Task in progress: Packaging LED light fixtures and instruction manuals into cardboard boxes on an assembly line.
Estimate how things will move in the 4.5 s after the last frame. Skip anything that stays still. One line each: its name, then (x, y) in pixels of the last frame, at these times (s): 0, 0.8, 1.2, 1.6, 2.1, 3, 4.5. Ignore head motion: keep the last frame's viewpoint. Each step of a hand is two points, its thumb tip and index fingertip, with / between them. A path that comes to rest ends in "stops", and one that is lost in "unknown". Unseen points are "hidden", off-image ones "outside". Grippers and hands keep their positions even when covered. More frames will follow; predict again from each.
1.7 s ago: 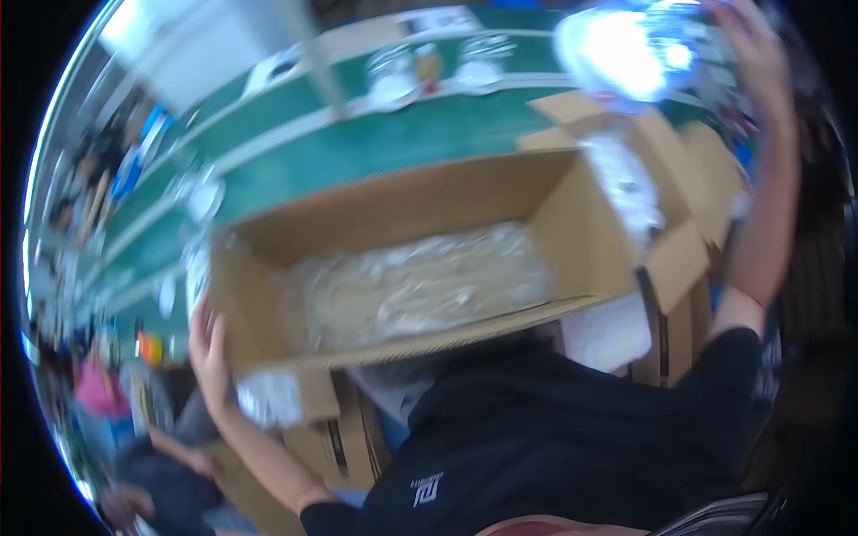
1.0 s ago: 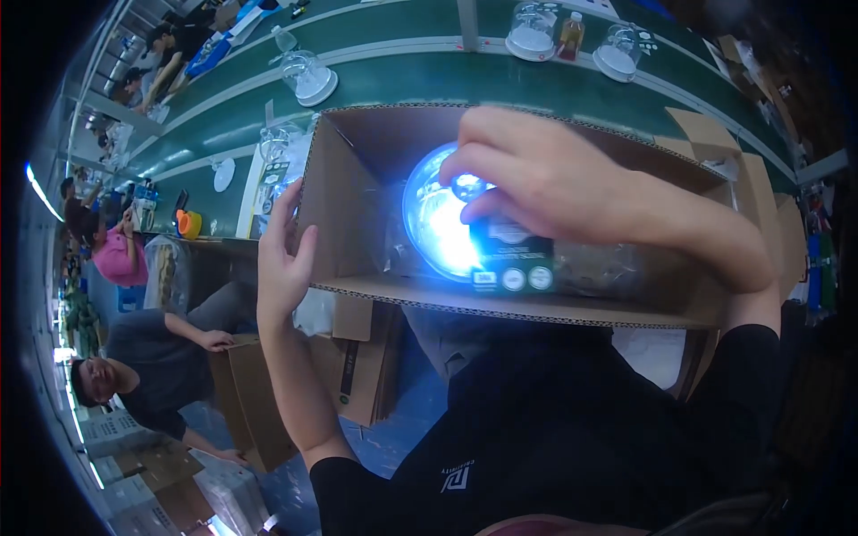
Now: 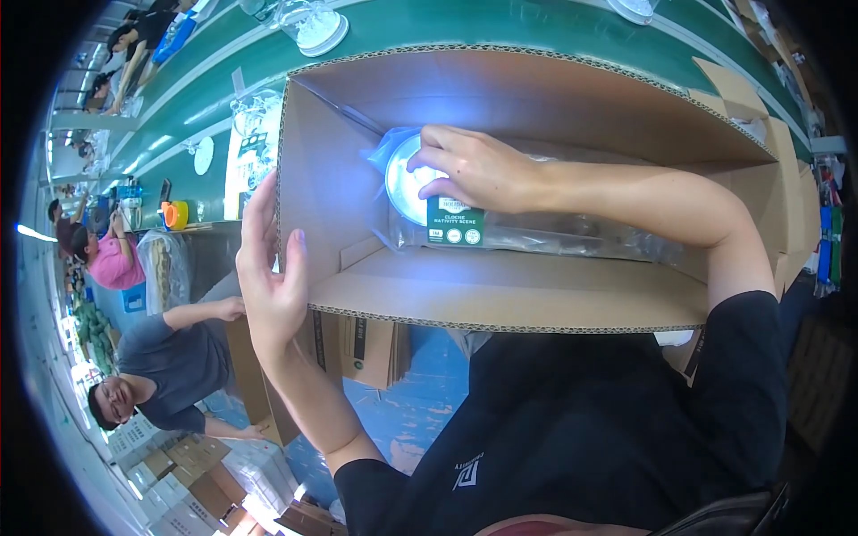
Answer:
long open cardboard box: (516, 198) (517, 196) (553, 198) (553, 198) (553, 198) (611, 181) (636, 157)
clear dome LED lamp with green tag: (429, 181) (442, 184) (482, 182) (475, 183) (456, 188) (473, 181) (449, 188)
clear dome LED lamp with green tag: (312, 24) (312, 24) (312, 24) (312, 24) (312, 24) (312, 24) outside
clear plastic liner sheet: (543, 228) (547, 221) (549, 207) (542, 209) (545, 199) (574, 194) (574, 194)
left hand: (296, 235)/(273, 173) (293, 231)/(273, 169) (370, 201)/(391, 138) (429, 208)/(443, 159) (414, 187)/(414, 172) (457, 156)/(421, 149) outside
right hand: (428, 195)/(417, 168) (437, 203)/(431, 172) (539, 201)/(525, 186) (557, 172)/(551, 165) (584, 228)/(577, 216) (619, 99)/(624, 79) (611, 91)/(620, 74)

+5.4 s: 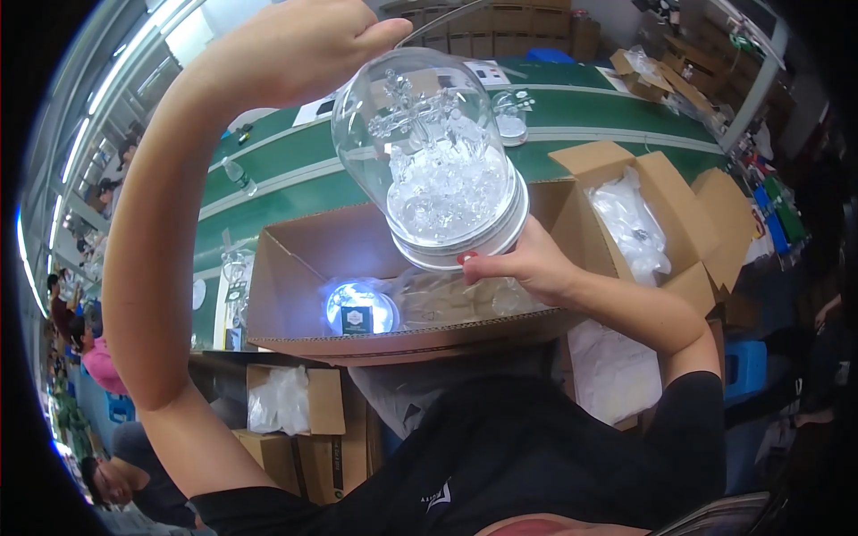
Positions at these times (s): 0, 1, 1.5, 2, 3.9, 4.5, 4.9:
clear dome LED lamp with green tag: (432, 161) (392, 250) (416, 236) (497, 243) (442, 286) (447, 295) (442, 298)
clear plastic liner sheet: (449, 297) (449, 297) (449, 297) (449, 297) (492, 302) stops
left hand: (386, 35)/(343, 47) (314, 244)/(305, 228) (300, 242)/(290, 228) (443, 222)/(423, 208) (437, 282)/(423, 268) (446, 289)/(428, 278) (432, 288)/(414, 279)
right hand: (469, 270)/(459, 216) (488, 289)/(482, 244) (514, 273)/(528, 211) (561, 240)/(547, 246) (516, 349)/(501, 352) (499, 348)/(493, 349) (499, 350)/(494, 349)

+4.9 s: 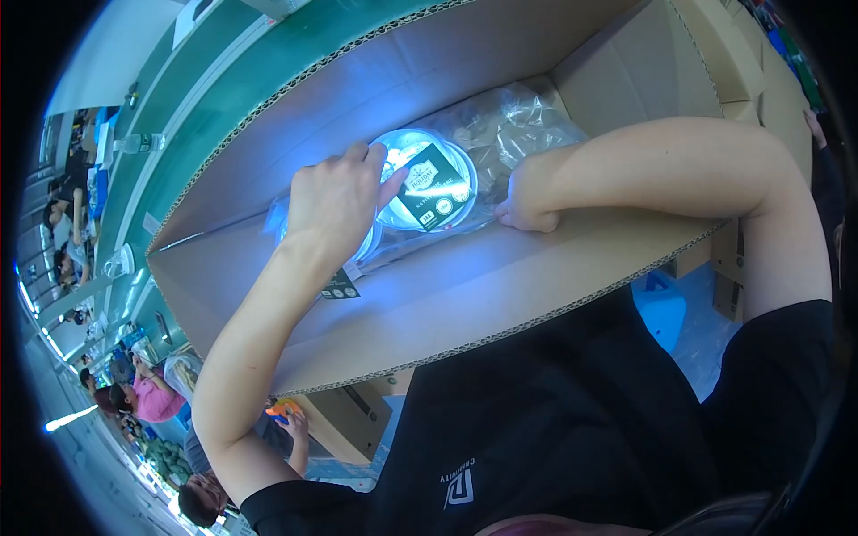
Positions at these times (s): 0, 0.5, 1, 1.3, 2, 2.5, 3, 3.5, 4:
clear plastic liner sheet: (493, 154) (479, 145) (496, 153) (482, 160) (492, 151) (511, 146) stops
left hand: (399, 174)/(366, 169) (417, 193)/(385, 180) (421, 193)/(387, 181) (415, 197)/(381, 184) (420, 190)/(380, 175) (177, 252)/(187, 244) (210, 273)/(208, 276) (212, 265)/(198, 262) (215, 259)/(203, 261)
right hand: (519, 223)/(508, 215) (538, 173)/(528, 175) (547, 115)/(537, 115) (513, 136)/(503, 130) (520, 137)/(501, 134) (543, 116)/(514, 122) (608, 121)/(582, 103) (605, 128)/(582, 112) (606, 134)/(583, 116)

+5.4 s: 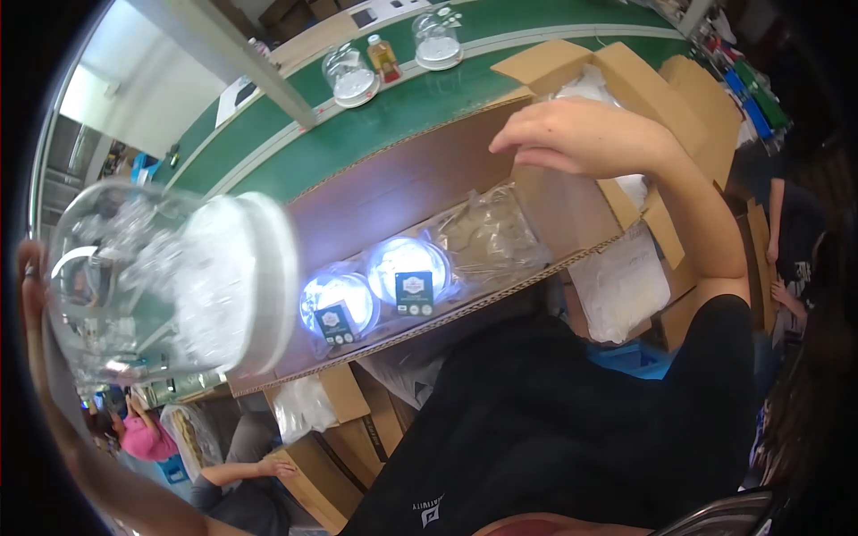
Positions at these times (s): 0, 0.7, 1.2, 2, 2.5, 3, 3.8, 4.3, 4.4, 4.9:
clear dome LED lamp with green tag: hidden (492, 200) (504, 213) (494, 236) (496, 235) (490, 241) (478, 247) stops
clear plastic bag: hidden hidden hidden hidden (603, 130) (599, 136) (609, 133) (622, 110) (622, 107) (628, 123)
right hand: (528, 162)/(512, 150) (648, 185)/(639, 163) (663, 214)/(658, 197) (659, 213)/(652, 197) (651, 212)/(645, 197) (607, 150)/(614, 134) (643, 110)/(642, 111) (640, 40)/(643, 55) (641, 47)/(645, 52) (607, 93)/(591, 99)

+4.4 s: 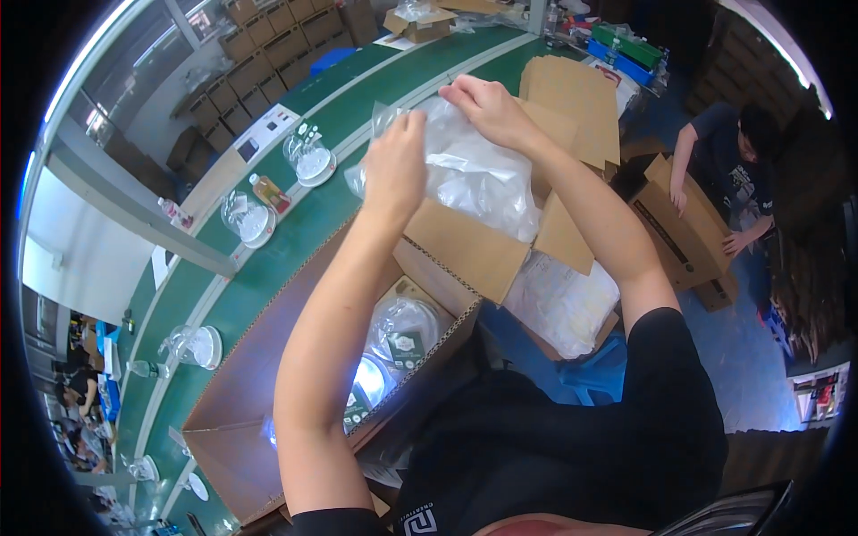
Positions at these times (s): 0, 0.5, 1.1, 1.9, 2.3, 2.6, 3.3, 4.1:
long open cardboard box: (342, 364) (342, 364) (342, 364) (342, 364) (342, 364) (342, 364) (342, 364) (311, 409)
clear dome LED lamp with green tag: (301, 408) (301, 408) (301, 408) (301, 408) (301, 408) (301, 408) (301, 408) (258, 460)
clear dome LED lamp with green tag: (370, 382) (370, 382) (370, 382) (370, 382) (370, 382) (370, 382) (370, 382) (333, 407)
clear dome LED lamp with green tag: (404, 330) (404, 330) (404, 330) (404, 330) (404, 330) (404, 330) (404, 330) (388, 357)
clear plastic bag: (456, 161) (472, 169) (327, 215) (285, 369) (296, 394) (316, 404) (316, 425) (320, 419)
left hand: (416, 147)/(420, 115) (436, 138)/(435, 143) (138, 240)/(145, 236) (204, 496)/(201, 481) (244, 517)/(226, 489) (277, 472)/(252, 434) (280, 482)/(255, 428) (242, 498)/(218, 466)
right hand: (447, 96)/(456, 96) (435, 157)/(427, 168) (523, 189)/(531, 184) (393, 323)/(396, 305) (391, 392)/(402, 368) (389, 369)/(370, 353) (392, 380)/(352, 356) (358, 228)/(348, 222)

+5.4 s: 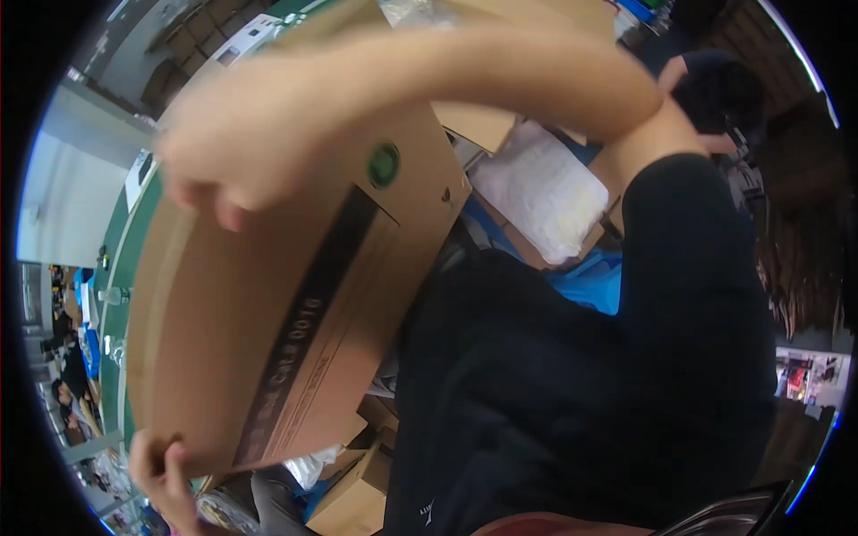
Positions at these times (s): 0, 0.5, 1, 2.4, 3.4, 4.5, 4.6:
long open cardboard box: (295, 268) (599, 141) (694, 116) (647, 179) hidden hidden hidden
clear dome LED lamp with green tag: (224, 149) (224, 149) (224, 149) (292, 72) (340, 184) (327, 267) (323, 270)

